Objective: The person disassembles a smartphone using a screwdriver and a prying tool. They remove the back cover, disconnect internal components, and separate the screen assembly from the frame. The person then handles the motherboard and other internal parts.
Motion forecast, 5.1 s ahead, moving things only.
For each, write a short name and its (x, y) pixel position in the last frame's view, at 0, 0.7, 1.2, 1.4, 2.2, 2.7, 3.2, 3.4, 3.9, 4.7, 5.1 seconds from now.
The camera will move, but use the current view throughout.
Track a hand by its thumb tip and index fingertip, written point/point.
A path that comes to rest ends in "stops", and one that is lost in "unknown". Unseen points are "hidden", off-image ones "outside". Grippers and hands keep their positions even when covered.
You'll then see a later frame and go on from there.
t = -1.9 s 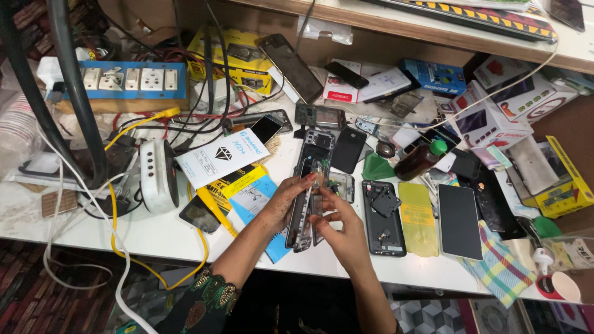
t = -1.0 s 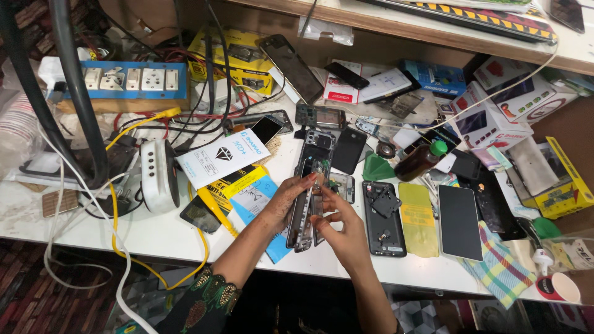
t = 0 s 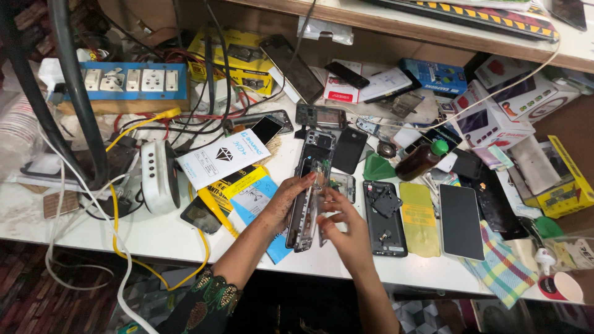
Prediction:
opened smartphone frame with orange flex cable: (304, 211) (305, 210) (306, 209) (306, 208) (308, 207) (303, 199) (269, 181) (270, 181) (277, 182) stops
flat silver phone battery: (322, 221) (348, 209) (341, 211) (354, 216) (355, 215) (354, 215) (328, 212) (314, 219) (314, 226) stops
left hand: (312, 175)/(322, 184) (308, 174)/(321, 180) (309, 173)/(322, 181) (309, 175)/(322, 180) (312, 173)/(325, 181) (297, 163)/(320, 173) (232, 151)/(275, 146) (234, 153)/(278, 147) (244, 153)/(280, 149) (254, 150)/(293, 157) (257, 149)/(292, 155)
right hand: (319, 219)/(327, 190) (368, 202)/(342, 194) (353, 202)/(334, 195) (363, 215)/(366, 190) (365, 212)/(360, 200) (369, 210)/(358, 201) (349, 198)/(321, 195) (333, 202)/(310, 205) (366, 215)/(367, 208) (410, 238)/(410, 237) (409, 237)/(410, 238)

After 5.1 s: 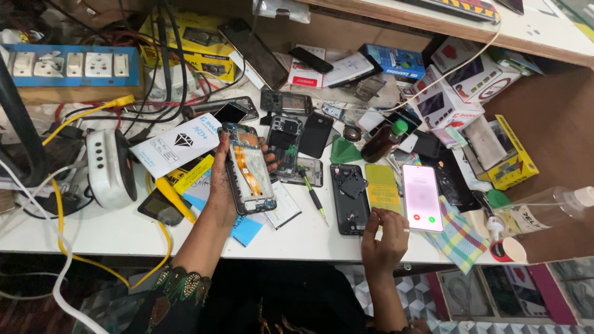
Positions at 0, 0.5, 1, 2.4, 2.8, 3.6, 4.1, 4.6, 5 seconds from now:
opened smartphone frame with orange flex cable: (248, 169) (250, 170) (252, 170) (257, 180) (258, 183) (262, 194) (264, 196) (263, 186) (264, 185)
left hand: (220, 133)/(258, 140) (224, 134)/(263, 142) (226, 134)/(265, 143) (237, 143)/(278, 149) (247, 146)/(276, 150) (261, 158)/(288, 169) (266, 166)/(278, 183) (251, 151)/(284, 158) (251, 150)/(283, 157)
right hand: (375, 213)/(375, 214) (380, 212)/(381, 208) (404, 216)/(436, 214) (331, 195)/(334, 190) (272, 174)/(272, 166) (273, 175)/(267, 142) (272, 179)/(269, 148) (318, 186)/(320, 182) (319, 200)/(321, 194)

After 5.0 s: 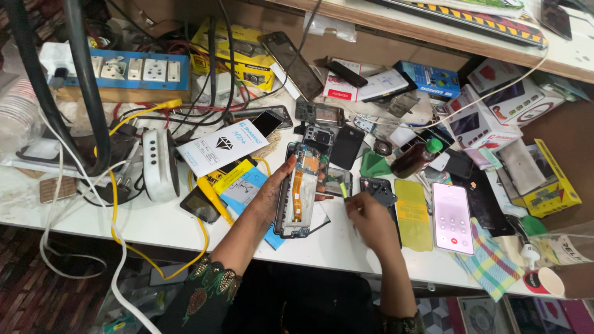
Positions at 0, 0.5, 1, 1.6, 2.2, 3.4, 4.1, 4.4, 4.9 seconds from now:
green and black screwdriver: (347, 201) (353, 177) (348, 180) (344, 181) stops
left hand: (291, 156)/(318, 165) (290, 155)/(319, 165) (299, 163)/(323, 169) (296, 160)/(324, 167) (297, 160)/(324, 170) (297, 164)/(324, 170) stops
right hand: (350, 210)/(351, 204) (352, 177)/(350, 174) (339, 180)/(351, 175) (337, 182)/(347, 176) stops

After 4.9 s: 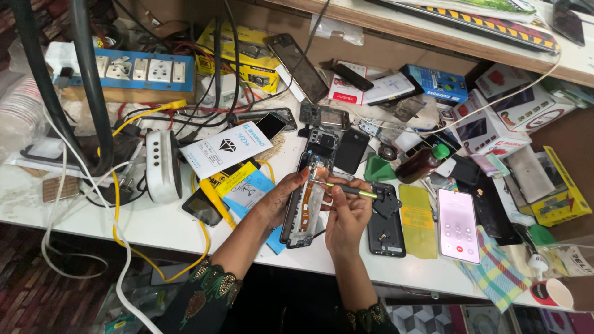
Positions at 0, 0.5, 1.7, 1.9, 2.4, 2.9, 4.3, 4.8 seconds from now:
opened smartphone frame with orange flex cable: (304, 201) (304, 199) (291, 183) stops
green and black screwdriver: (346, 189) (344, 191) (341, 206) (341, 212) stops
left hand: (305, 168)/(327, 175) (303, 168)/(327, 174) (270, 150)/(304, 154) (268, 149)/(304, 153) (274, 150)/(302, 155) (279, 151)/(305, 157) stops
right hand: (339, 190)/(349, 183) (335, 192)/(349, 185) (339, 216)/(349, 202) (326, 221)/(328, 214) (305, 231)/(310, 216) (305, 231)/(310, 218) (327, 217)/(328, 222) (312, 219)/(312, 212)

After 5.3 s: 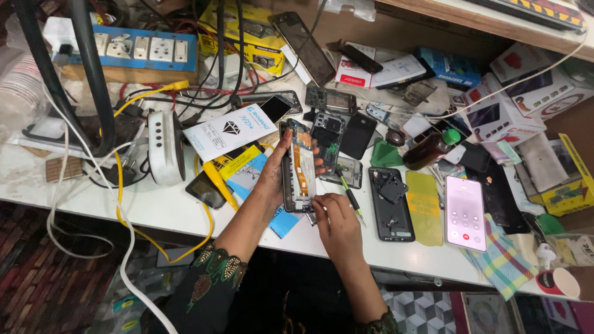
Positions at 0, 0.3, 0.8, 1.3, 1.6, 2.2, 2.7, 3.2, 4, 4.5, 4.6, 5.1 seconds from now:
opened smartphone frame with orange flex cable: (299, 166) (299, 166) (300, 166) (300, 166) (300, 166) (300, 166) (300, 165) (300, 165) (300, 166) (302, 173) (305, 177) (305, 182)
left hand: (284, 132)/(311, 141) (285, 132)/(313, 142) (283, 132)/(313, 142) (283, 132)/(313, 141) (283, 132)/(313, 142) (284, 132)/(312, 141) (283, 132)/(313, 140) (286, 132)/(313, 141) (282, 132)/(312, 139) (293, 136)/(323, 147) (296, 139)/(326, 151) (305, 144)/(329, 163)
right hand: (314, 205)/(319, 198) (315, 205)/(319, 197) (315, 206)/(327, 204) (320, 205)/(333, 207) (318, 206)/(335, 206) (317, 205)/(334, 205) (316, 205)/(333, 204) (315, 206)/(325, 213) (335, 199)/(341, 196) (349, 186)/(339, 188) (349, 176)/(348, 175) (331, 156)/(320, 163)

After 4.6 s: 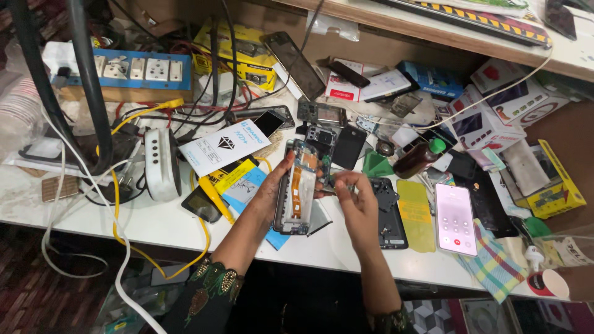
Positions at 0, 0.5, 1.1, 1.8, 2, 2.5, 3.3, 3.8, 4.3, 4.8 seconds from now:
green and black screwdriver: hidden hidden hidden hidden hidden hidden hidden (331, 195) (357, 194) (350, 174)
left hand: (287, 151)/(317, 162) (296, 156)/(320, 174) (298, 157)/(322, 170) (300, 157)/(324, 166) (300, 157)/(322, 164) (300, 158)/(322, 168) (299, 157)/(322, 172) (289, 151)/(318, 164) stops
right hand: (339, 185)/(338, 184) (321, 167)/(311, 173) (317, 165)/(308, 169) (315, 159)/(304, 163) (315, 158)/(304, 146) (321, 157)/(306, 165) (323, 175)/(316, 175) (338, 205)/(348, 196) (363, 187)/(357, 185) (359, 171)/(357, 169)

